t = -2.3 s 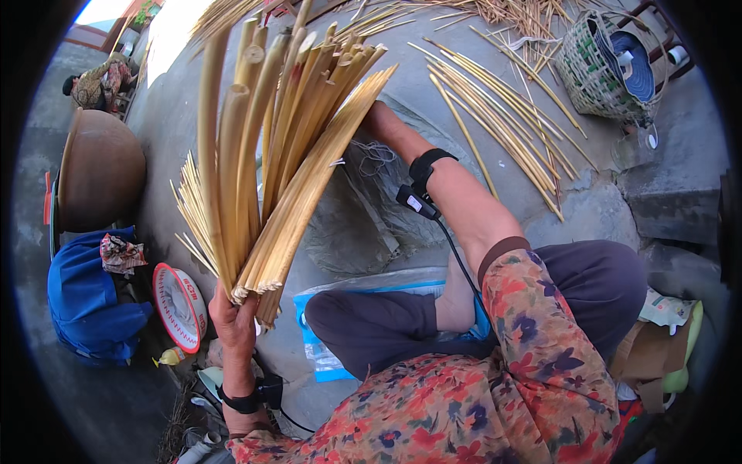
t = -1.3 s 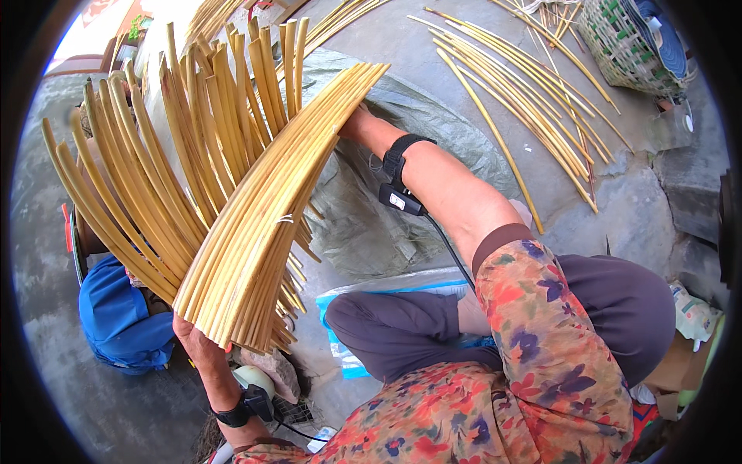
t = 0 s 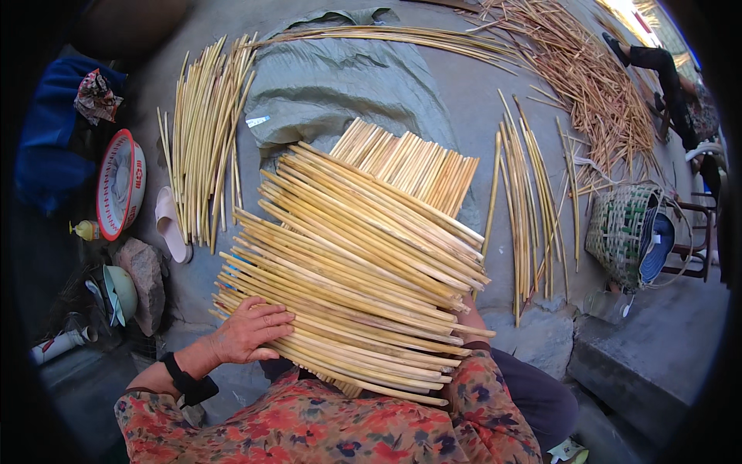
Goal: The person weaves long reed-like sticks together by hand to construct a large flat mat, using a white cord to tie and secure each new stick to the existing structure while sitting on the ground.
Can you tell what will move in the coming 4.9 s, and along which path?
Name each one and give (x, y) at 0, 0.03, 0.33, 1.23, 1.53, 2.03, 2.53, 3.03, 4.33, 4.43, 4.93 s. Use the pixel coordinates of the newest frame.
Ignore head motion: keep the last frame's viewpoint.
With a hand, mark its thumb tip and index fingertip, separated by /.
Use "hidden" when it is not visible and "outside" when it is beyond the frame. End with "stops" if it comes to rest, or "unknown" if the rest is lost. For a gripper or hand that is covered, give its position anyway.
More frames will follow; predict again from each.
two-layer reed stick mat: (359, 258) (360, 258) (361, 251) (345, 249) stops
white cord with needle: hidden hidden hidden (433, 186) (420, 174) (506, 153) (447, 182) (472, 177) (449, 189) (448, 190) (478, 173)
left hand: (281, 346)/(288, 321) (278, 330)/(283, 308) (363, 195)/(366, 170) (381, 207)/(388, 187) (381, 210)/(390, 190) (381, 208)/(392, 189) (383, 209)/(392, 189) (385, 210)/(391, 187) (383, 218)/(389, 199) (383, 219)/(389, 199) (332, 366)/(357, 336)
right hand: (413, 208)/(407, 201) (414, 209)/(408, 202) (448, 219)/(444, 213) (393, 198)/(396, 195) (415, 153)/(413, 159) (591, 50)/(585, 52) (401, 194)/(407, 194) (491, 144)/(495, 156) (397, 203)/(400, 211) (398, 202)/(401, 210) (533, 130)/(534, 120)

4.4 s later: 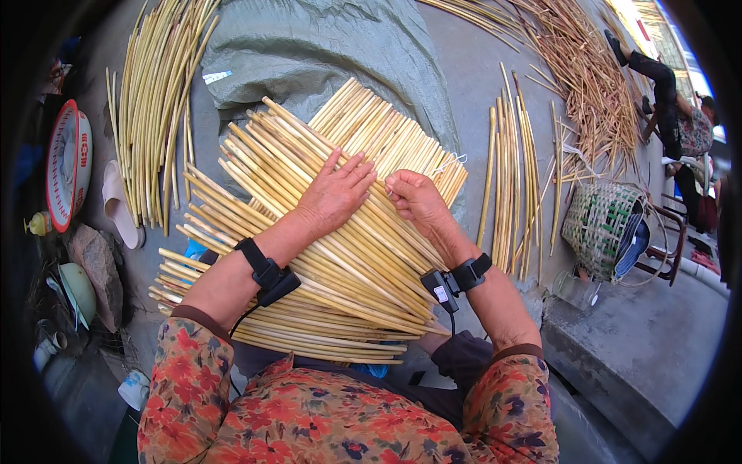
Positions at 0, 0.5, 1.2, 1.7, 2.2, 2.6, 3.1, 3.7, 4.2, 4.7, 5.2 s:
two-layer reed stick mat: (319, 230) (320, 234) (326, 235) (331, 243) (327, 258) (324, 263) (382, 324) (338, 140) (256, 77) (230, 42) (215, 30)
white cord with needle: (441, 168) (470, 150) (457, 150) (460, 153) (471, 190) (471, 202) (495, 306) (470, 172) (458, 157) (458, 145) (440, 141)
left hand: (364, 195)/(373, 173) (314, 361)/(339, 329) (284, 339)/(301, 321) (284, 335)/(303, 317) (287, 339)/(309, 322) (294, 338)/(315, 322) (281, 350)/(308, 347) (92, 220)/(118, 83) unknown
right hand: (386, 179)/(389, 189) (543, 120)/(543, 109) (486, 215)/(486, 209) (471, 233)/(471, 236) (357, 351)/(360, 346) (361, 336)/(354, 325) (438, 404)/(417, 372) (366, 198)/(382, 158) (405, 105)/(409, 78) (389, 85)/(386, 75) (325, 96)/(326, 80)

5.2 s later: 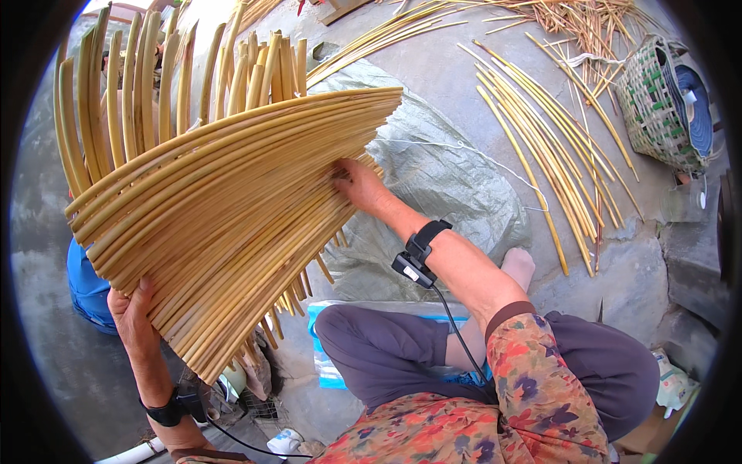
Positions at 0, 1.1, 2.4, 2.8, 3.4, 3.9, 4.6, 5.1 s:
two-layer reed stick mat: (232, 191) (378, 278) (381, 258) (380, 258) (375, 258) (388, 258) (366, 200) (360, 198)
white cord with needle: (464, 146) (356, 129) (393, 137) (375, 156) (389, 177) (331, 137) stops
left hand: (136, 281)/(136, 262) (367, 368)/(374, 351) (408, 224)/(392, 195) (408, 224)/(396, 197) (395, 219)/(385, 194) (301, 243)/(308, 248) (290, 232)/(295, 235) (299, 245)/(290, 232)
right hand: (337, 177)/(334, 165) (483, 217)/(475, 213) (414, 194)/(421, 194) (387, 179)/(392, 190) (404, 178)/(415, 179) (466, 188)/(467, 198) (397, 108)/(401, 105) (414, 189)/(399, 166)

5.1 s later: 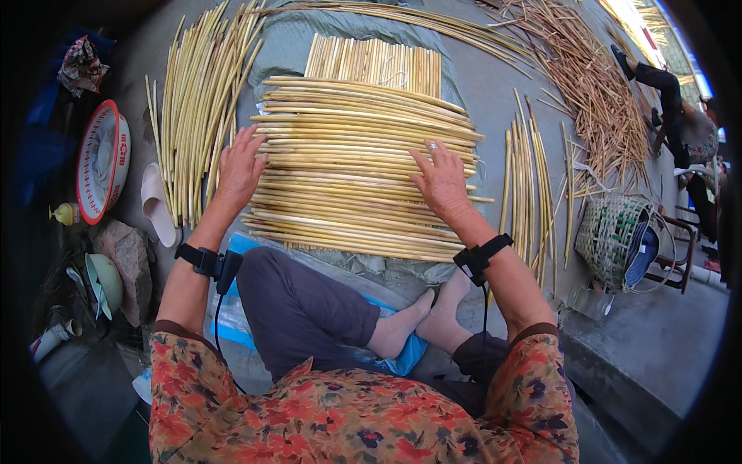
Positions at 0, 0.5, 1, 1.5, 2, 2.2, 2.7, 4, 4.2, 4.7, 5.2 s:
left hand: (259, 161)/(257, 140) (314, 260)/(327, 246) (320, 229)/(327, 208) (325, 101)/(324, 84) (317, 127)/(314, 104) (316, 125)/(314, 100) (322, 121)/(323, 94) (337, 209)/(340, 180) (336, 231)/(335, 201) (343, 238)/(336, 204) (346, 182)/(342, 149)
right hand: (416, 173)/(417, 146) (361, 203)/(363, 173) (358, 164)/(364, 132) (348, 150)/(357, 117) (351, 167)/(358, 133) (352, 164)/(359, 130) (361, 192)/(367, 157) (385, 266)/(365, 251) (391, 257)/(370, 249) (388, 211)/(390, 182) (367, 185)/(374, 154)

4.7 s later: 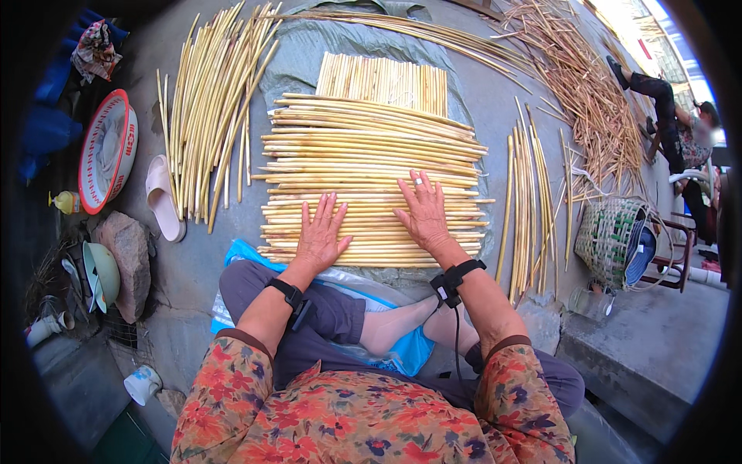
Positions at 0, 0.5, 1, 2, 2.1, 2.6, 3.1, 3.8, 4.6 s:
white cord with needle: (401, 99) (401, 99) (401, 99) (401, 99) (401, 99) (401, 99) (391, 88) (377, 85) (379, 87)
left hand: (350, 238)/(344, 203) (356, 181)/(353, 149) (374, 150)/(370, 121) (375, 148)/(371, 118) (376, 149)/(370, 119) (377, 124)/(374, 104) (380, 125)/(376, 104) stops
right hand: (396, 211)/(398, 183) (376, 186)/(383, 155) (375, 137)/(383, 110) (381, 147)/(390, 118) (381, 148)/(389, 121) (388, 138)/(393, 120) (388, 97)/(394, 108) (374, 105)/(383, 102) (386, 88)/(379, 81)

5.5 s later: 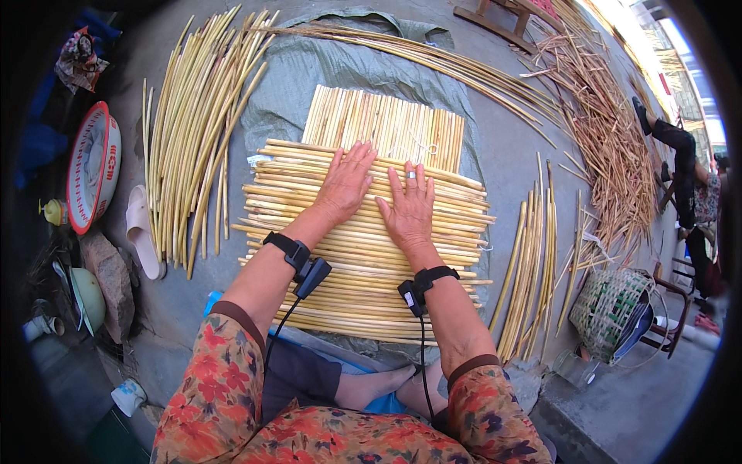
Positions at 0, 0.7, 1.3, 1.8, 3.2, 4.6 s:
two-layer reed stick mat: (369, 218) (369, 218) (369, 218) (371, 203) (381, 194) (516, 94)
left hand: (369, 179)/(373, 151) (211, 235)/(210, 209) (307, 311)/(318, 308) (316, 302)/(325, 302) (317, 343)/(325, 314) (634, 389)/(631, 228)
right hand: (377, 199)/(392, 168) (385, 192)/(398, 163) (389, 188)/(404, 159) (351, 326)/(341, 306) (383, 321)/(355, 304) (624, 260)/(632, 230)

